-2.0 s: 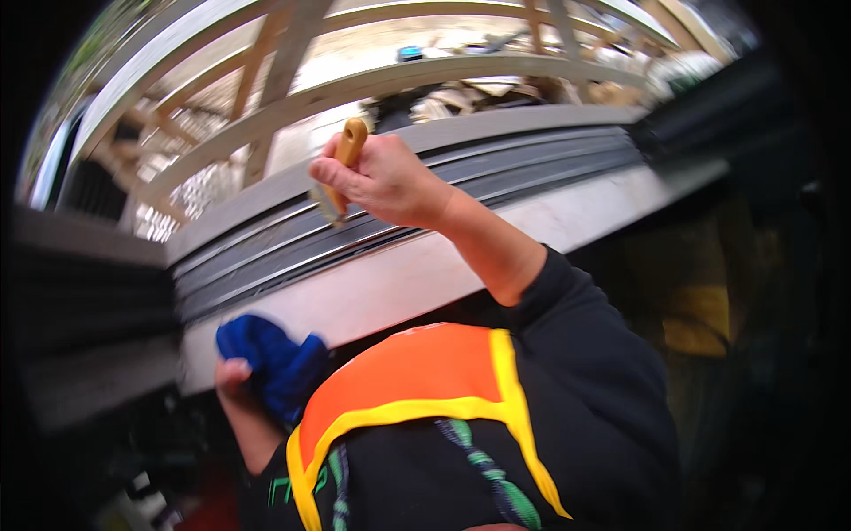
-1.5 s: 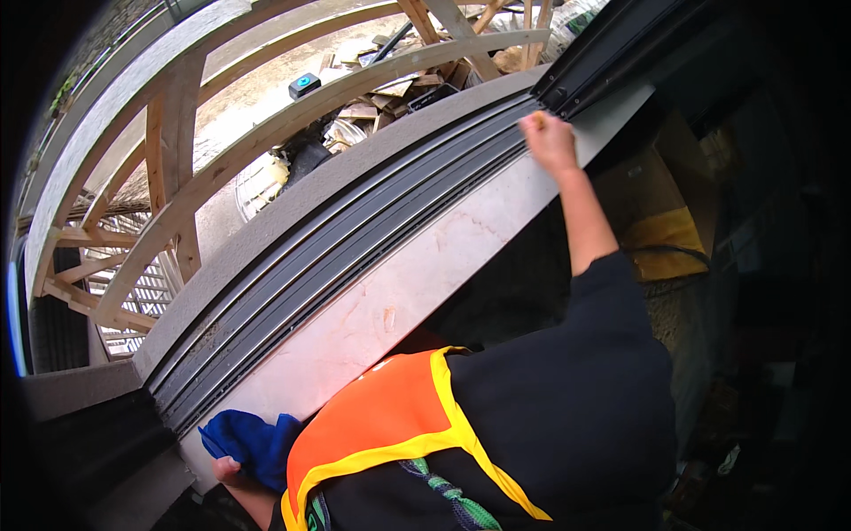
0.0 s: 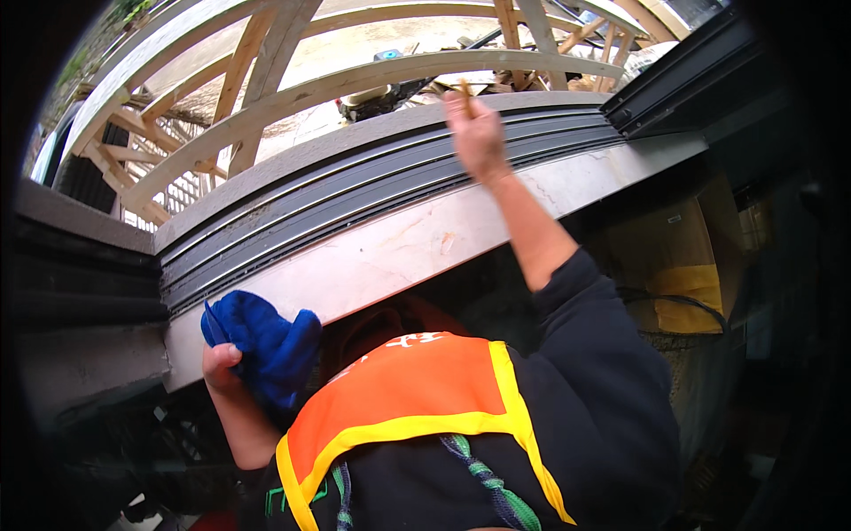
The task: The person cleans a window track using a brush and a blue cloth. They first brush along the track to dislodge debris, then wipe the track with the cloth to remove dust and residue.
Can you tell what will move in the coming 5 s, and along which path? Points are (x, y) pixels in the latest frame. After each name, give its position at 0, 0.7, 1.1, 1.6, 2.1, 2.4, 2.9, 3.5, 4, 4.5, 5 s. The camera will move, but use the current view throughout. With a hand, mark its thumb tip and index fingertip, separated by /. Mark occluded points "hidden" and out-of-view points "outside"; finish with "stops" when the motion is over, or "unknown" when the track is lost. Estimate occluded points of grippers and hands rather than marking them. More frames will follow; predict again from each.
paintbrush with yellow handle: (467, 104) (356, 147) (572, 136) (622, 131) (611, 149) (442, 232) (193, 235) (145, 258) (170, 244) (149, 266) (191, 224)
blue cloth: (266, 345) (268, 339) (265, 346) (241, 370) (229, 391) (248, 418) (267, 440) (316, 459) stops
small blue plastic scraper: (215, 325) (222, 323) (216, 332) (179, 354) (167, 378) (191, 415) (225, 450) (280, 488) stops
left hand: (233, 355)/(251, 304) (235, 351)/(254, 300) (236, 361)/(249, 311) (226, 372)/(237, 322) (219, 389)/(225, 343) (218, 418)/(218, 368) (234, 457)/(222, 410) (294, 494)/(271, 458) (305, 496)/(279, 462) stops
right hand: (445, 89)/(437, 117) (338, 122)/(337, 153) (556, 127)/(548, 139) (605, 119)/(599, 124) (599, 128)/(591, 133) (409, 232)/(415, 241) (191, 233)/(199, 235) (136, 259)/(144, 264) (149, 255)/(163, 255) (134, 269)/(147, 272) (169, 239)/(188, 238)

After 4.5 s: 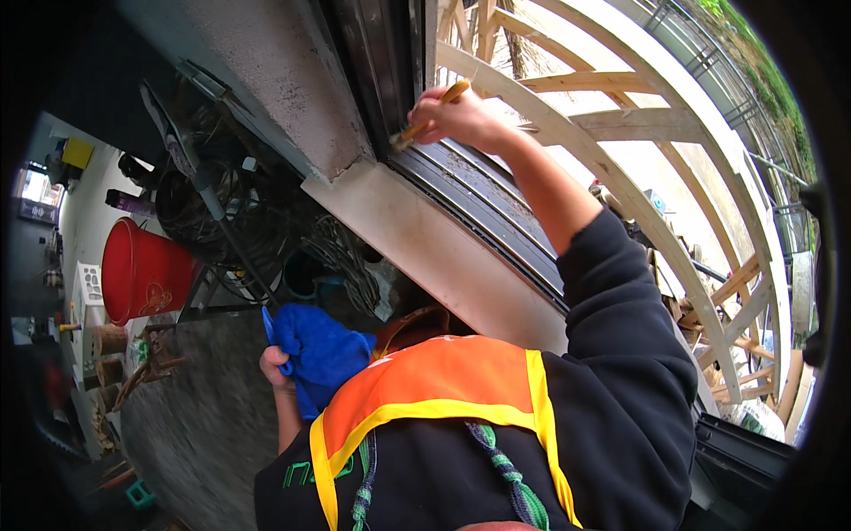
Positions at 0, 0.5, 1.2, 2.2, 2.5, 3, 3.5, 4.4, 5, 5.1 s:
paintbrush with yellow handle: (425, 119) (481, 145) (471, 114) (450, 101) (433, 112) (450, 45) (414, 141) (476, 181) (431, 123) (443, 129)
blue cloth: (319, 354) (325, 356) (328, 361) (337, 349) (340, 345) (337, 353) (331, 318) (323, 246) (347, 221) (347, 222)
small blue plastic scraper: (271, 332) (274, 335) (278, 342) (283, 331) (284, 328) (286, 340) (284, 303) (288, 229) (326, 201) (324, 203)
right hand: (417, 105)/(417, 119) (457, 127)/(466, 147) (451, 104)/(450, 110) (439, 89)/(427, 92) (413, 101)/(403, 107) (430, 50)/(420, 52) (406, 128)/(393, 137) (452, 182)/(440, 184) (422, 110)/(424, 114) (423, 117)/(426, 121)

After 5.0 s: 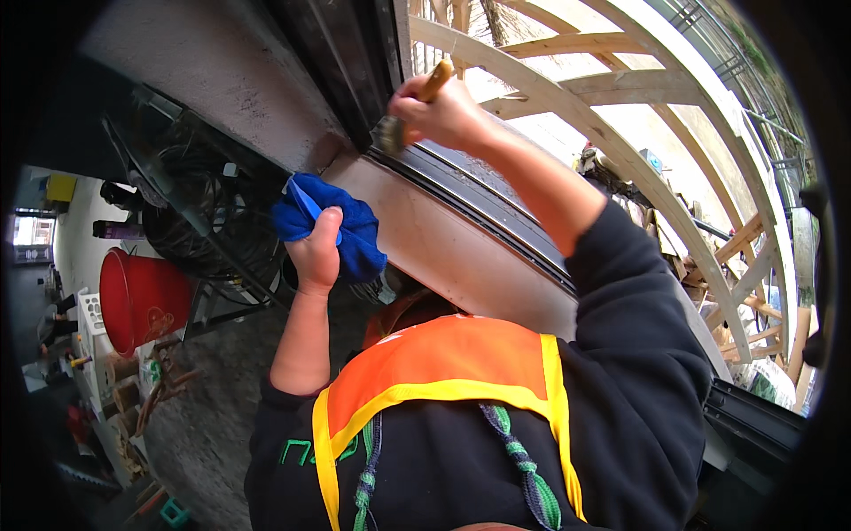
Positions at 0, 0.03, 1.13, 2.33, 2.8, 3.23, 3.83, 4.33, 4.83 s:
paintbrush with yellow handle: (412, 106) (427, 110) (432, 96) (453, 91) (445, 70) (444, 83) (462, 97) (446, 122) (488, 131)
right hand: (401, 94)/(404, 97) (402, 100)/(407, 104) (412, 86)/(412, 90) (428, 92)/(425, 90) (427, 73)/(415, 73) (430, 80)/(425, 81) (443, 99)/(446, 106) (428, 123)/(433, 133) (442, 135)/(446, 139)

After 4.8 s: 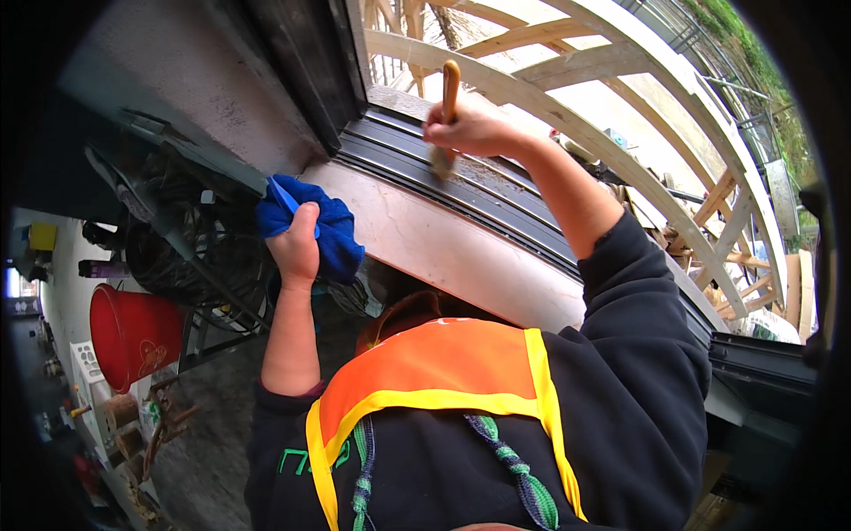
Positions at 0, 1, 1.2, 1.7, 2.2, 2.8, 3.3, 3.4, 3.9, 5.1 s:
paintbrush with yellow handle: (447, 123) (493, 131) (502, 143) (474, 146) (527, 157) (600, 153) (620, 225) (636, 230) (555, 171) (481, 121)
blue cloth: (316, 227) (316, 229) (316, 230) (315, 228) (315, 229) (311, 229) (341, 214) (342, 213) (354, 209) (353, 209)
small blue plastic scraper: (287, 203) (287, 198) (287, 199) (284, 200) (284, 201) (283, 200) (333, 175) (328, 174) (347, 164) (344, 167)
left hand: (306, 201)/(305, 201) (307, 200)/(302, 198) (306, 201)/(301, 199) (305, 199)/(300, 194) (303, 204)/(298, 190) (301, 202)/(297, 195) (346, 192)/(347, 177) (347, 193)/(349, 177) (364, 179)/(367, 174) (361, 179)/(360, 173)
right hand: (404, 132)/(409, 137) (453, 144)/(448, 133) (476, 155)/(469, 143) (464, 159)/(455, 148) (496, 174)/(487, 164) (574, 159)/(572, 150) (636, 215)/(627, 211) (646, 218)/(639, 216) (568, 160)/(561, 152) (457, 105)/(454, 106)

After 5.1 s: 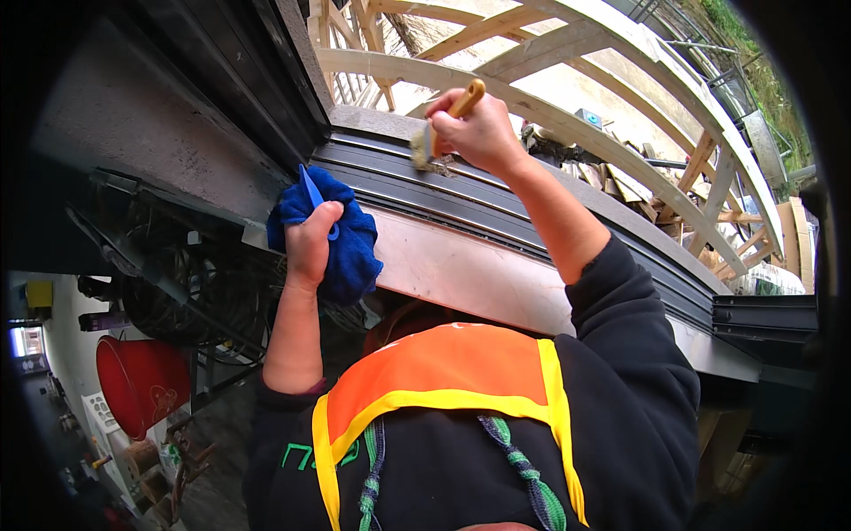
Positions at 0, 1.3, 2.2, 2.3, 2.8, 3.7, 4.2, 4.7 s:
paintbrush with yellow handle: (443, 127) (435, 130) (603, 238) (601, 244) (606, 251) (601, 252) (588, 218) (542, 179)
blue cloth: (330, 235) (327, 235) (345, 223) (346, 222) (351, 209) (338, 223) (348, 203) (330, 203)
small blue plastic scraper: (315, 195) (309, 196) (341, 185) (349, 189) (393, 199) (640, 258) (618, 246) (579, 175)
left hand: (334, 204)/(332, 199) (328, 201)/(327, 196) (364, 202)/(361, 191) (369, 204)/(365, 193) (408, 218)/(397, 213) (337, 200)/(334, 193) (357, 170)/(330, 186) (415, 182)/(393, 130)
right hand: (418, 115)/(415, 115) (430, 125)/(420, 124) (637, 250)/(628, 240) (636, 267)/(629, 257) (452, 225)/(447, 213) (618, 267)/(626, 250) (602, 248)/(594, 221) (557, 184)/(537, 175)

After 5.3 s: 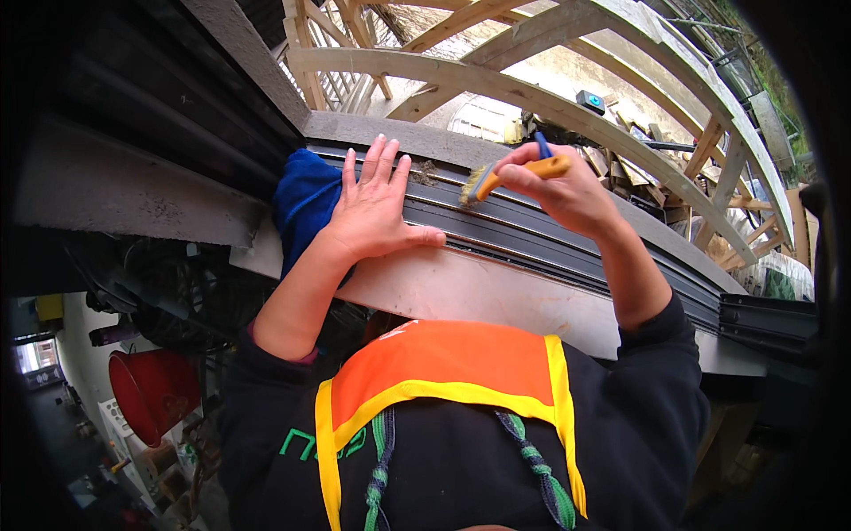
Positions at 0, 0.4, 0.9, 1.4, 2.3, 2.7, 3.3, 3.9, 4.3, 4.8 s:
paintbrush with yellow handle: (505, 177) (447, 146) (426, 171) (436, 195) (426, 161) (440, 162) (391, 142) (528, 108) (566, 119) (455, 86)
small blue plastic scraper: (543, 146) (452, 109) (428, 155) (429, 204) (448, 125) (456, 122) (403, 107) (542, 76) (578, 93) (456, 62)
left hand: (437, 238)/(400, 154) (354, 155)/(356, 147) (346, 153)/(347, 148) (345, 152)/(346, 148) (336, 144)/(344, 139) (332, 139)/(341, 133) (325, 138)/(330, 131) (319, 135)/(327, 132) (331, 138)/(341, 146) (336, 138)/(342, 155)
right hand: (496, 173)/(504, 181) (429, 162)/(443, 158) (426, 167)/(428, 155) (448, 182)/(438, 173) (426, 157)/(436, 154) (436, 140)/(449, 134) (391, 134)/(400, 128) (495, 107)/(505, 104) (539, 116)/(549, 118) (439, 80)/(445, 92)

